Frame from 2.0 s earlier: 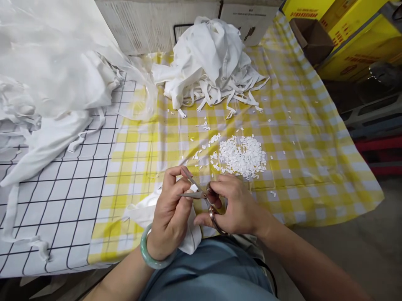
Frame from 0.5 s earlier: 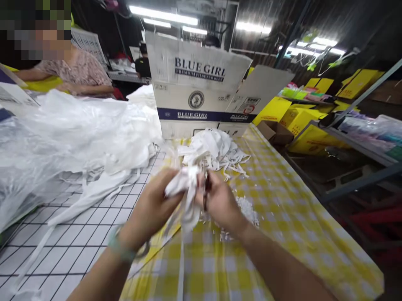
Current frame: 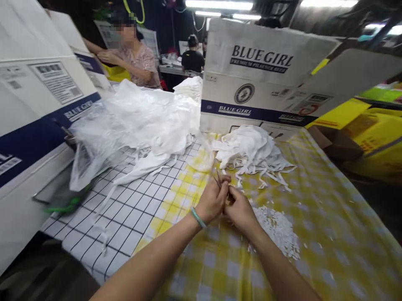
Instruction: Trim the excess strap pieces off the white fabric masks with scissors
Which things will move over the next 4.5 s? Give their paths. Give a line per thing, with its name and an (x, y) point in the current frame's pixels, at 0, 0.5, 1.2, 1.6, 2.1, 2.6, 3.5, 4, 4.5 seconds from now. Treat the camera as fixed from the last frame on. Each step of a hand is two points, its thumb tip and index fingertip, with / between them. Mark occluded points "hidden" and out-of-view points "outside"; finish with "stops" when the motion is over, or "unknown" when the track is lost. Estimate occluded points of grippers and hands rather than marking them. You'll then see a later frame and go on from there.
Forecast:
metal scissors: (224, 189) (210, 191) (203, 290) (207, 217) (196, 236) (245, 262) (247, 261) (265, 259) (251, 248)
white fabric mask: hidden (164, 148) (177, 187) (182, 217) (188, 238) (198, 229) (204, 225) (210, 224) (198, 243)
left hand: (230, 184)/(234, 181) (180, 170)/(179, 171) (190, 237)/(194, 235) (171, 259)/(177, 269) (181, 243)/(192, 264) (231, 244)/(237, 265) (235, 244)/(239, 266) (256, 243)/(255, 265) (182, 216)/(189, 216)
right hand: (223, 201)/(221, 196) (197, 197)/(208, 195) (188, 294)/(204, 282) (188, 241)/(196, 228) (182, 256)/(186, 244) (231, 282)/(253, 280) (237, 275)/(262, 283) (256, 265)/(278, 283) (234, 250)/(243, 249)

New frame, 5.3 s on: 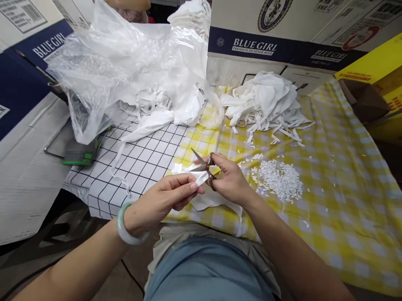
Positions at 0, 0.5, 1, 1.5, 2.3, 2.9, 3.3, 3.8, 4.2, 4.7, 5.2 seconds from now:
metal scissors: (208, 167) (210, 173) (235, 192) (236, 194) (257, 204) (203, 209) (326, 11) (234, 144) (229, 159) (205, 182) (207, 175)
white fabric mask: (204, 191) (203, 202) (201, 183) (203, 181) (215, 183) (205, 192) (276, 59) (261, 81) hidden hidden hidden
white fabric mask: (151, 124) (151, 124) (151, 124) (151, 124) (151, 124) (151, 124) (151, 124) (151, 124) (180, 149) (197, 174) (197, 170)
left hand: (199, 183)/(202, 193) (205, 175)/(214, 189) (225, 181)/(230, 194) (229, 184)/(237, 195) (257, 190)/(259, 202) (194, 198)/(201, 187) (281, 57)/(281, 40) (216, 130)/(217, 127) (180, 160)/(185, 161) (169, 186)/(175, 186) (182, 192)/(199, 203)
right hand: (208, 178)/(201, 169) (197, 191)/(199, 186) (225, 207)/(244, 205) (227, 208)/(247, 208) (247, 210)/(266, 221) (211, 214)/(215, 209) (301, 47)/(309, 47) (228, 148)/(232, 149) (215, 165)/(224, 164) (195, 194)/(200, 181) (198, 175)/(199, 174)

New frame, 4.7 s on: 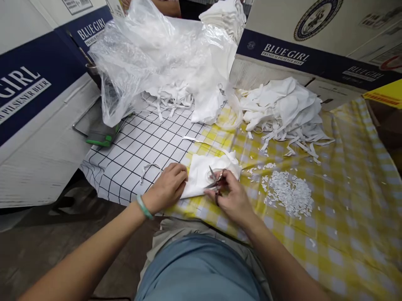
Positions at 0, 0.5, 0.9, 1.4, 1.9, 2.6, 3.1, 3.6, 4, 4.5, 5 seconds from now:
metal scissors: (217, 182) (224, 176) (237, 180) (208, 169) (238, 181) (238, 182) (236, 189) (236, 199) (258, 207) stops
white fabric mask: (206, 173) (209, 169) (211, 171) (192, 167) (205, 170) (207, 172) (204, 175) (209, 170) (209, 177) (211, 178) (212, 178)
left hand: (181, 180)/(187, 181) (197, 188)/(212, 201) (209, 195)/(214, 203) (182, 190)/(202, 199) (214, 195)/(221, 204) (207, 198)/(209, 198) (209, 204)/(214, 211) (230, 187)/(237, 203) (251, 190)/(252, 204) (256, 191)/(255, 206) (259, 193)/(261, 207)
right hand: (206, 192)/(212, 180) (214, 174)/(217, 173) (222, 175)/(225, 176) (196, 169)/(199, 167) (218, 176)/(225, 177) (219, 180)/(223, 180) (213, 185)/(218, 184) (219, 203)/(223, 200) (244, 219)/(259, 220) (247, 216)/(264, 221) (248, 214)/(265, 222)

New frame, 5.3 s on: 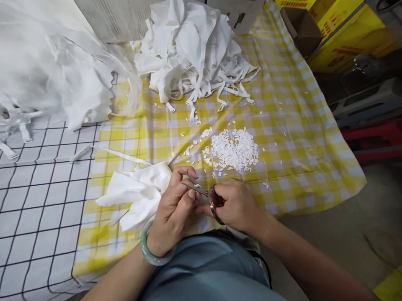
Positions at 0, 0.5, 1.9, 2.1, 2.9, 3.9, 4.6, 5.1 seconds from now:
metal scissors: (209, 195) (226, 178) (132, 237) (120, 221) (159, 226) (167, 217) (210, 197) (156, 244)
white fabric mask: (138, 194) (160, 204) (112, 227) (113, 224) (130, 231) (149, 217) (144, 210) (141, 211)
left hand: (192, 188)/(200, 202) (148, 189)/(155, 187) (49, 251)/(73, 258) (56, 270)/(80, 275) (85, 242)/(106, 253) (138, 229)/(157, 235) (193, 195)/(198, 206) (33, 262)/(57, 258)
right hand: (195, 206)/(220, 208) (210, 193)/(229, 187) (117, 237)/(111, 239) (123, 230)/(106, 234) (122, 258)/(144, 227) (148, 251)/(183, 227) (195, 208)/(223, 212) (168, 245)/(166, 244)

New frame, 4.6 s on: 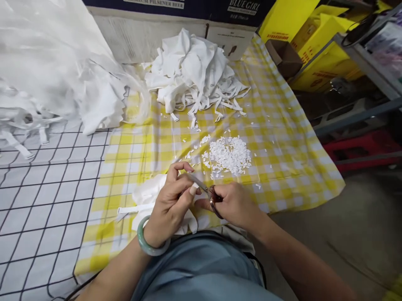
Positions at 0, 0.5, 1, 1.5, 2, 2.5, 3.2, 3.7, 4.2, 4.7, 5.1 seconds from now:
metal scissors: (209, 193) (160, 235) outside (169, 124) (198, 78) (207, 92) (232, 110) (218, 132) (171, 181) (160, 193) (130, 194)
white fabric mask: (154, 201) (147, 206) outside (175, 64) (177, 70) (185, 84) (188, 74) (192, 78) stops
white fabric mask: hidden hidden hidden (94, 101) (94, 101) (94, 101) (94, 98) (94, 96) (144, 197) (148, 193) (130, 204)
left hand: (196, 186)/(200, 197) (66, 237)/(81, 238) unknown
right hand: (196, 202)/(220, 206) (171, 238)/(170, 234) outside (167, 139)/(166, 136) (184, 88)/(199, 66) (196, 93)/(209, 91) (226, 119)/(237, 110) (207, 143)/(218, 127) (162, 194)/(165, 176) (148, 203)/(156, 185) (115, 209)/(122, 194)

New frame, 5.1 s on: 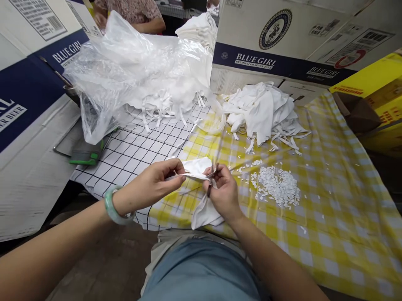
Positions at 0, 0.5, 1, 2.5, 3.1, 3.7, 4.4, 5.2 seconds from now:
metal scissors: (211, 177) (229, 168) (245, 184) (248, 202) (261, 203) (259, 197) (216, 185) (227, 174)
white fabric mask: (201, 186) (206, 185) (211, 186) (216, 183) (223, 182) (223, 192) (215, 190) (218, 190)
left hand: (190, 176)/(185, 181) (196, 196)/(204, 208) (208, 200)/(215, 211) (244, 191)/(244, 205) (261, 187)/(259, 200) (200, 193)/(209, 188) (194, 185)/(191, 190) (201, 183)/(205, 198)
right hand: (200, 183)/(206, 175) (208, 176)/(218, 166) (225, 182)/(232, 178) (236, 213)/(255, 216) (251, 203)/(266, 218) (246, 196)/(254, 195) (207, 198)/(213, 187) (208, 183)/(207, 181)

